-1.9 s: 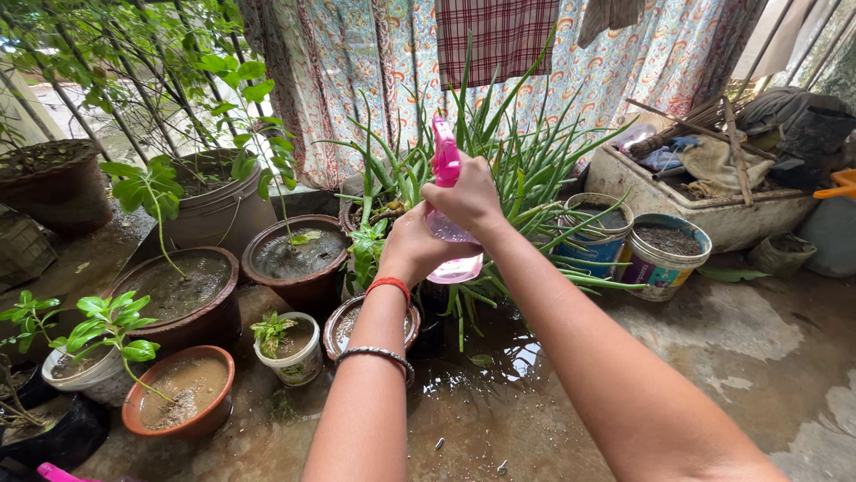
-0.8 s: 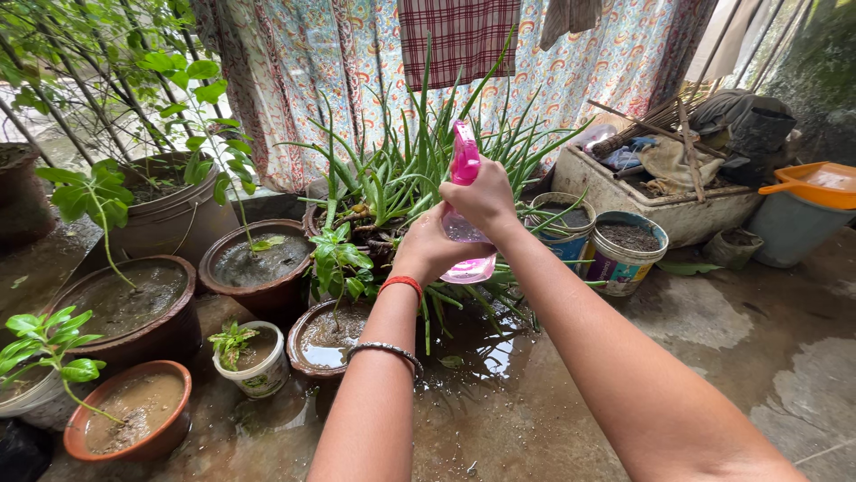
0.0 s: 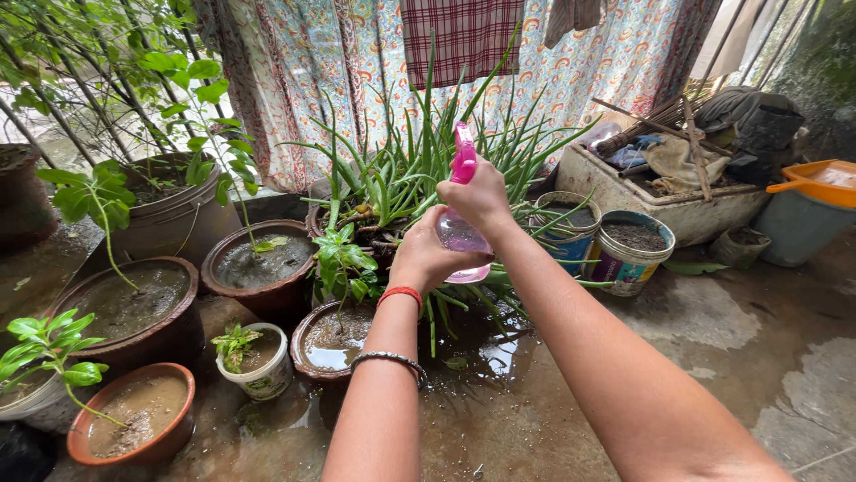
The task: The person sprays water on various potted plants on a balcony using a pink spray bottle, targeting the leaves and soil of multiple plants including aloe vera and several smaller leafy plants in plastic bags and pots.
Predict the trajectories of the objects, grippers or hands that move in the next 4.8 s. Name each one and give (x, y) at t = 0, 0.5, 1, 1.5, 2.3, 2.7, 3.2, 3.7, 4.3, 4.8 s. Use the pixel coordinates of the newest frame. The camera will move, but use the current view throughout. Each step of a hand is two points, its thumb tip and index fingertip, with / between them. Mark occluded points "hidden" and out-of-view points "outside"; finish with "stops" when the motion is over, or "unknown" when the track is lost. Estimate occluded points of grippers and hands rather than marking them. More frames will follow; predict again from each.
pink spray bottle: (463, 210) (433, 210) (409, 221) (379, 228) (376, 230) (375, 234) (338, 245) (283, 268) (274, 253) (276, 233)
left hand: (491, 261)/(454, 213) (457, 263)/(424, 213) (438, 275)/(404, 221) (412, 279)/(373, 231) (409, 281)/(368, 234) (407, 284)/(366, 235) (370, 293)/(332, 247) (324, 315)/(278, 263) (317, 300)/(272, 251) (319, 285)/(274, 236)
right hand: (446, 184)/(456, 172) (416, 188)/(421, 186) (389, 201)/(398, 192) (357, 208)/(365, 195) (353, 208)/(361, 197) (353, 211)/(361, 195) (312, 225)/(322, 210) (254, 251)/(260, 235) (248, 241)/(253, 220) (248, 217)/(249, 191)

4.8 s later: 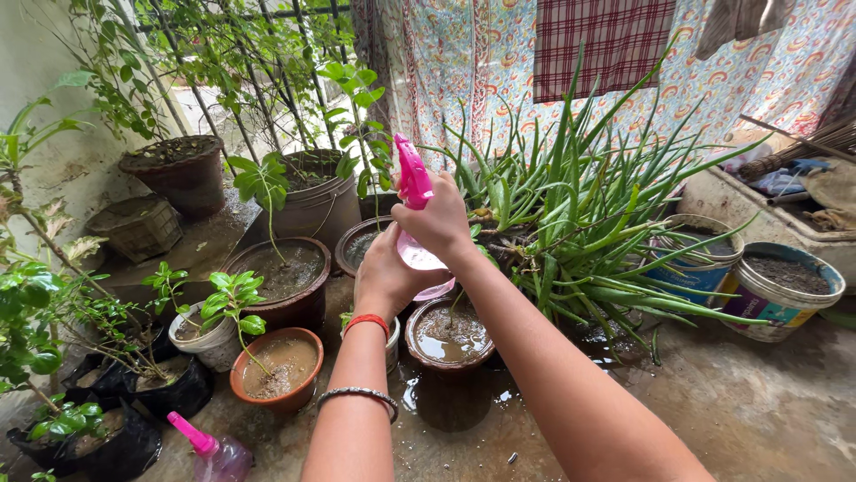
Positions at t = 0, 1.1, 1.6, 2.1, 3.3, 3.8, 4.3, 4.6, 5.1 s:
pink spray bottle: (420, 224) (426, 241) (414, 259) (315, 266) (257, 267) (265, 267) (286, 253) (287, 247) (303, 251)
left hand: (452, 274)/(417, 227) (460, 287)/(426, 236) (442, 307)/(415, 263) (347, 319)/(323, 266) (295, 307)/(257, 266) (301, 304)/(286, 263) (323, 290)/(299, 251) (325, 287)/(299, 247) (339, 289)/(314, 253)
right hand: (400, 207)/(402, 186) (405, 228)/(410, 206) (393, 242)/(398, 225) (292, 255)/(296, 234) (226, 251)/(232, 237) (238, 256)/(243, 246) (260, 237)/(264, 227) (262, 232)/(263, 217) (280, 233)/(278, 219)

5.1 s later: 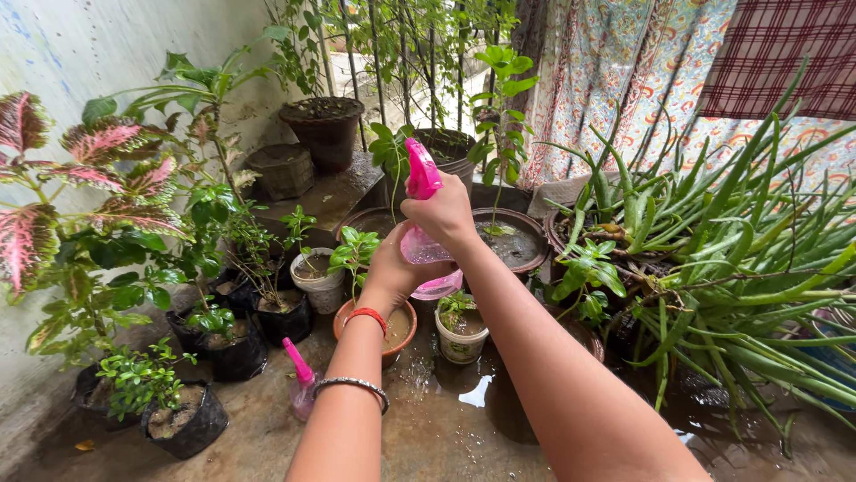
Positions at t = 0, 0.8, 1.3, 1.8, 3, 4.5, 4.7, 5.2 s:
pink spray bottle: (427, 224) (428, 246) (438, 233) (443, 226) (341, 273) (309, 309) (311, 313) (311, 302)
left hand: (454, 268)/(434, 227) (453, 285)/(430, 246) (464, 277)/(438, 233) (477, 271)/(447, 227) (374, 311)/(344, 269) (344, 338)/(328, 306) (345, 341)/(331, 308) (348, 330)/(326, 300)
right hand: (410, 202)/(410, 188) (410, 223)/(415, 212) (422, 209)/(424, 195) (426, 205)/(428, 191) (319, 255)/(320, 237) (282, 292)/(288, 282) (286, 298)/(291, 288) (288, 288)/(292, 278)

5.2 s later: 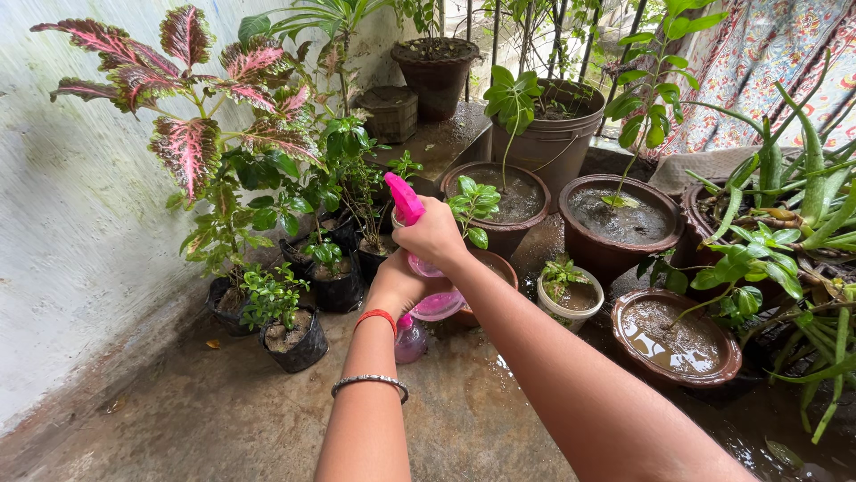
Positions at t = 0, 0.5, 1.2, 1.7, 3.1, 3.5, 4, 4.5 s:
pink spray bottle: (421, 249) (444, 234) (469, 228) (421, 219) (286, 201) (284, 195) (294, 198) (306, 226)
left hand: (457, 283)/(433, 249) (477, 271)/(452, 239) (503, 272)/(478, 231) (454, 277)/(425, 215) (338, 271)/(276, 199) (335, 263)/(281, 191) (339, 266)/(304, 199) (351, 273)/(317, 219)
right hand: (402, 231)/(406, 221) (427, 214)/(428, 199) (454, 204)/(457, 196) (401, 192)/(403, 181) (256, 171)/(256, 153) (236, 177)/(230, 139) (262, 197)/(257, 158) (273, 225)/(272, 191)

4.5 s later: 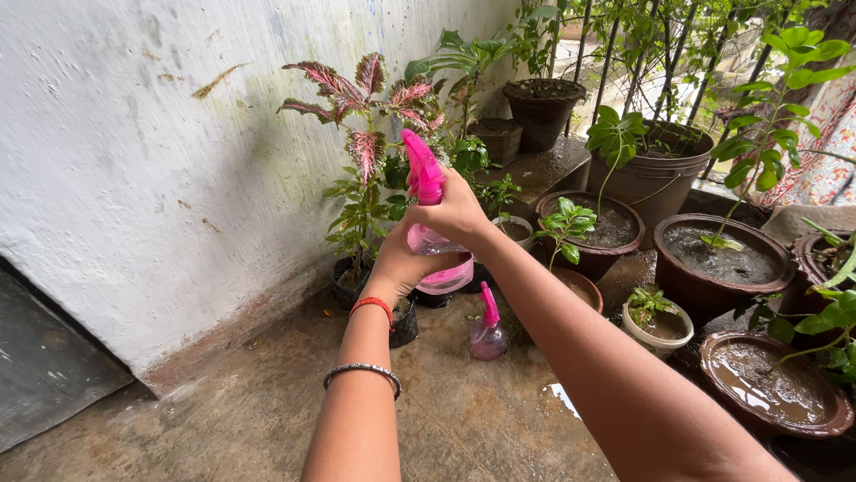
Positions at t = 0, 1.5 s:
pink spray bottle: (432, 217) (444, 312)
left hand: (462, 258)/(438, 214) (468, 331)/(446, 313)
right hand: (411, 212)/(411, 188) (425, 308)/(426, 292)

